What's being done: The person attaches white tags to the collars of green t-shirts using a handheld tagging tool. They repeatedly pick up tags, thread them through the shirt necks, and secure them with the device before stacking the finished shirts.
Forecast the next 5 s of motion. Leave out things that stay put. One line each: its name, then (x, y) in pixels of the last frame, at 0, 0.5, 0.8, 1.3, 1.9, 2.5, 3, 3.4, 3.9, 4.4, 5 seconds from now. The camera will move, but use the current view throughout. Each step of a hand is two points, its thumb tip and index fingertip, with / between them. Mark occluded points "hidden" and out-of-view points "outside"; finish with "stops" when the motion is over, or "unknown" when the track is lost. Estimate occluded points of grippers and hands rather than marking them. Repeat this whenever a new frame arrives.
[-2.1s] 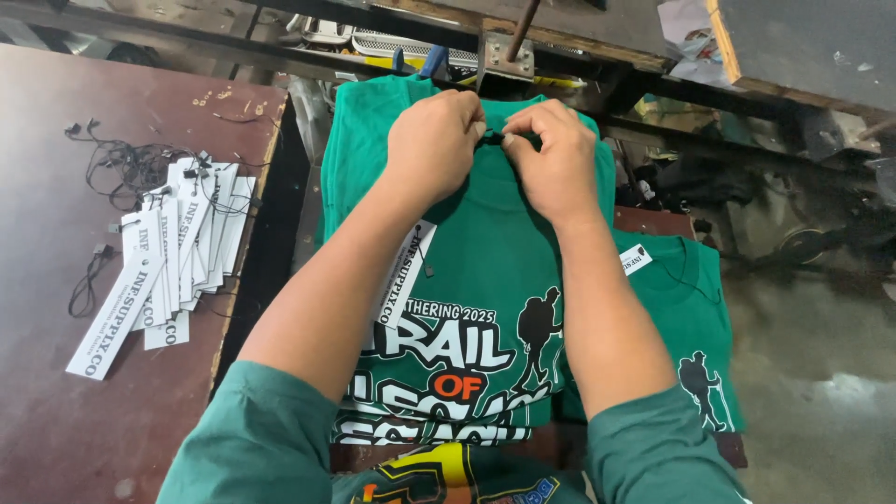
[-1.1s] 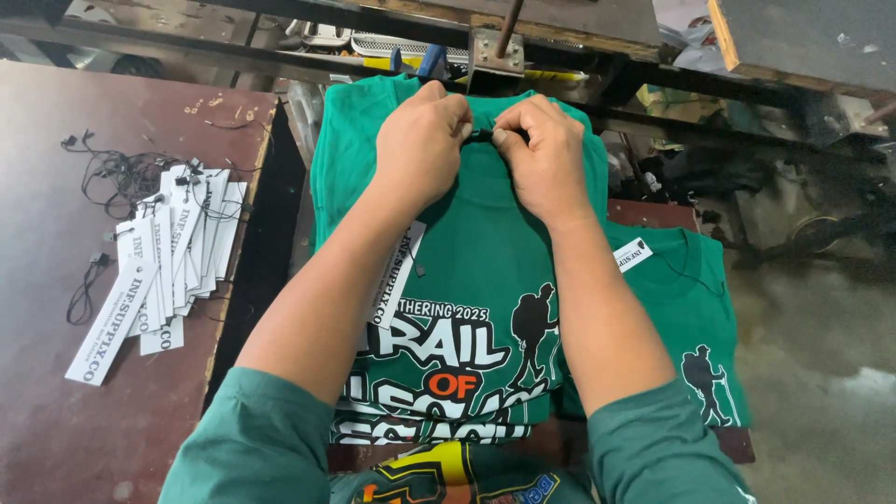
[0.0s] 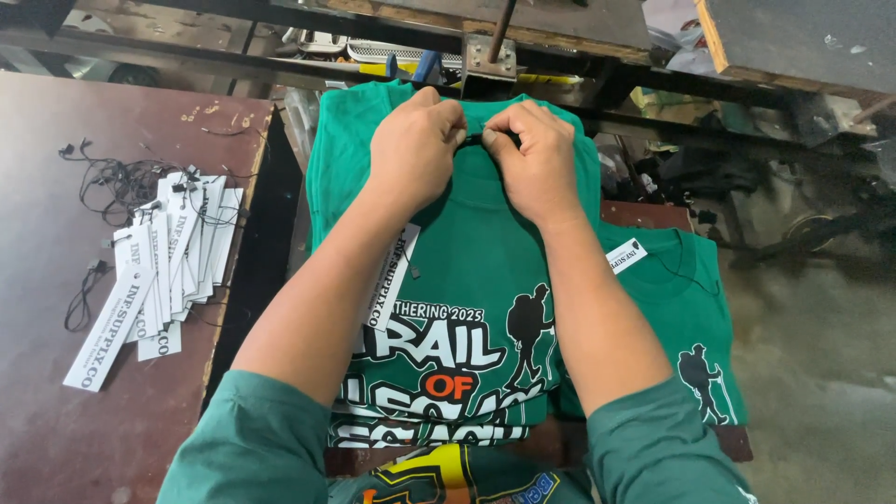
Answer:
right hand: (487, 131)/(491, 141) (487, 132)/(495, 144) (487, 131)/(495, 142) (486, 130)/(494, 141) (488, 132)/(494, 141) (487, 133)/(493, 142) (483, 132)/(491, 144) (481, 134)/(489, 143) (500, 138)/(492, 137) (492, 138)/(494, 143) (504, 138)/(494, 139)

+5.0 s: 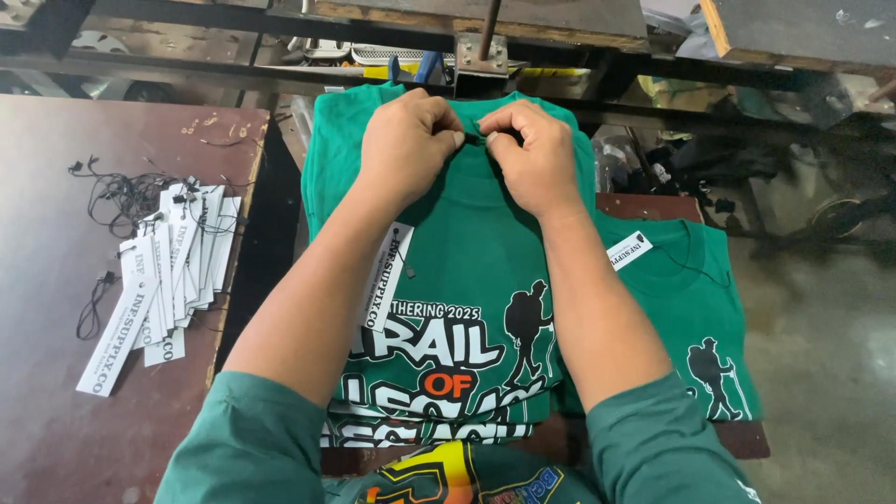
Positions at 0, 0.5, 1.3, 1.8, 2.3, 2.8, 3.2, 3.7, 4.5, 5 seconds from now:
green printed t-shirt: (454, 260) (454, 259) (444, 266) (444, 267) (444, 266) (446, 266) (453, 268) (459, 270) (456, 262) (465, 247)
white hang tag with black string: (386, 276) (388, 273) (440, 158) (425, 151) (426, 152) (433, 150) (452, 146) (457, 147) (643, 252) (643, 252)
left hand: (455, 138)/(455, 136) (468, 124)/(458, 128) (584, 329)/(584, 285) (548, 374)/(575, 344) (550, 341)/(552, 326) (546, 372)/(575, 337) (487, 408)/(510, 387) (509, 398)/(524, 372) (413, 393)/(455, 361) (363, 417)/(404, 331)
right hand: (495, 136)/(484, 137) (488, 127)/(491, 140) (646, 222)/(635, 221) (612, 252)/(607, 235) (618, 251)/(611, 253) (621, 237)/(617, 237) (624, 236)/(619, 236) (626, 226)/(620, 227) (599, 162)/(594, 164) (601, 113)/(595, 114)

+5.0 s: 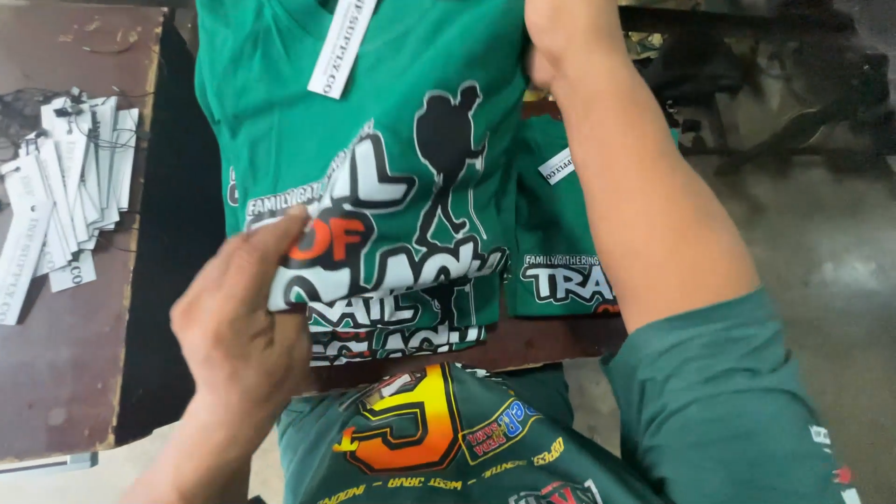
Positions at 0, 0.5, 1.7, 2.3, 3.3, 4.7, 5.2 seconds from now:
green printed t-shirt: (375, 133) (594, 132) (606, 226) (594, 220) stops
white hang tag: (20, 263) (20, 263) (20, 263) (20, 263) (20, 263) outside outside
left hand: (276, 309)/(305, 215) (575, 271)/(615, 232) (624, 250)/(606, 193) (622, 302)/(636, 230) (10, 210)/(4, 217) outside outside

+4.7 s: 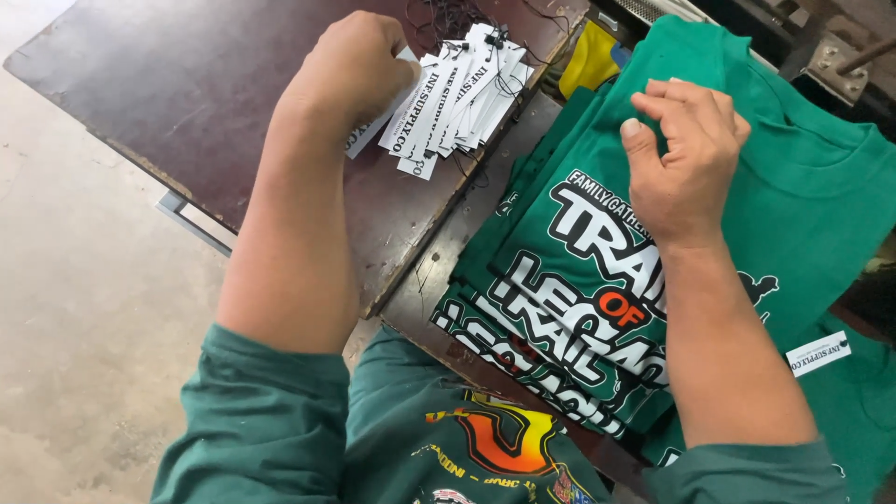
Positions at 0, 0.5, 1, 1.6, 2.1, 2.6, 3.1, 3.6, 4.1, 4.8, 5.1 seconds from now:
white hang tag: (378, 109) (479, 86) (508, 70) (519, 78) (518, 78) (523, 135) (777, 247) (762, 234) (754, 220) (737, 190) (738, 198)
black tag string: hidden hidden hidden (395, 74) (371, 18) (518, 63) (762, 147) (751, 229) (743, 223) (738, 204) (760, 197)
left hand: (399, 78)/(381, 73) (485, 43)/(474, 37) (351, 3)/(340, 20) (363, 72)/(391, 68) (350, 7)/(368, 9) outside (730, 50)/(736, 46) (764, 238)/(724, 230) (729, 206)/(718, 208) (720, 186)/(697, 193) (730, 194)/(724, 185)
right hand: (629, 119)/(635, 102) (514, 118)/(516, 67) (514, 83)/(515, 52) (522, 88)/(525, 58) (520, 89)/(508, 65) (506, 119)/(495, 141) (777, 206)/(746, 222) (775, 217)/(752, 208) (770, 226)/(759, 211) (712, 201)/(721, 206) (773, 194)/(765, 204)

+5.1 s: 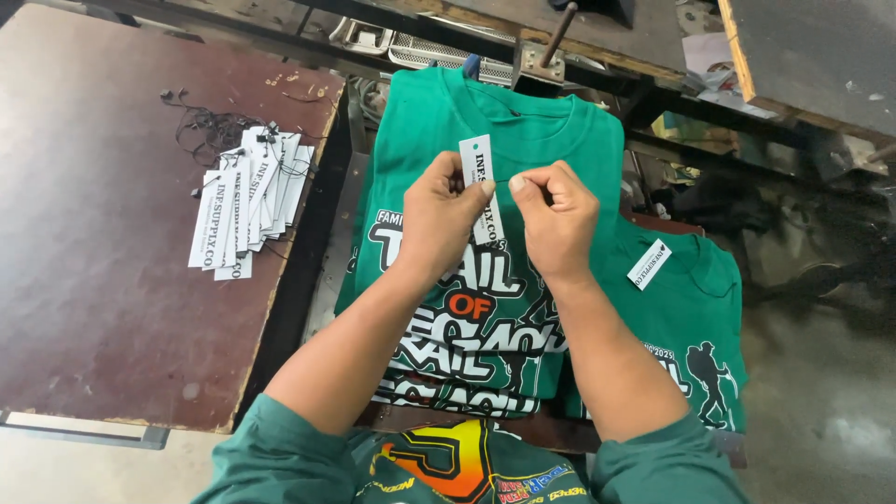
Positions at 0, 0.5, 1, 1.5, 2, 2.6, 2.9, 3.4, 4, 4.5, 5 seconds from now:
white hang tag: (482, 190) (479, 195) (481, 195) (488, 206) (494, 212) (461, 238) (425, 226) (397, 225) (395, 235) stops
black tag string: (501, 182) (495, 164) (495, 164) (491, 164) (490, 170) (432, 140) (478, 118) (515, 167) stops
left hand: (489, 186)/(482, 181) (481, 191)/(486, 164) (485, 192)/(490, 166) (475, 168)/(492, 172) (480, 170)/(488, 169) (408, 87)/(416, 92) (481, 69)/(485, 80) (508, 162)/(516, 151) (517, 168)/(514, 165) (518, 177)/(520, 176) (513, 166)/(511, 166)
right hand: (513, 175)/(513, 184) (503, 157)/(503, 169) (502, 157)/(502, 171) (497, 161)/(494, 169) (497, 165)/(494, 175) (503, 172)/(501, 155) (532, 164)/(535, 141) (516, 161)/(515, 150) (518, 162)/(514, 166) (516, 169)/(516, 177) (535, 160)/(529, 166)

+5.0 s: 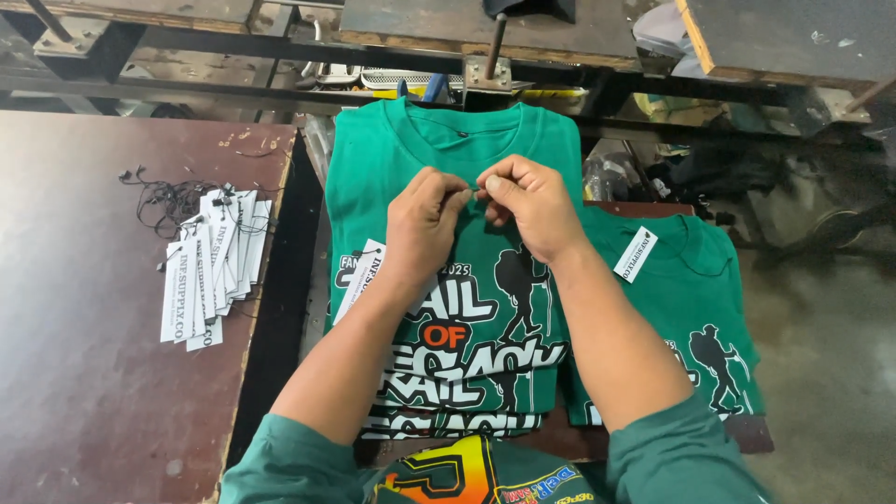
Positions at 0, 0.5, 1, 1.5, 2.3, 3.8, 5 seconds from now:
white hang tag: (360, 280) hidden hidden hidden hidden (384, 263) (384, 262)
black tag string: (475, 192) (463, 114) hidden hidden hidden hidden hidden
left hand: (466, 188)/(464, 188) (448, 114)/(445, 113) (435, 116)/(433, 118) (450, 127)/(440, 124) (449, 125)/(440, 126) (447, 125)/(449, 127) (448, 124)/(451, 126)
right hand: (490, 176)/(485, 183) (479, 125)/(474, 120) (465, 125)/(470, 128) (467, 123)/(475, 128) (478, 123)/(474, 126) (472, 134)/(478, 137) (473, 132)/(477, 136)

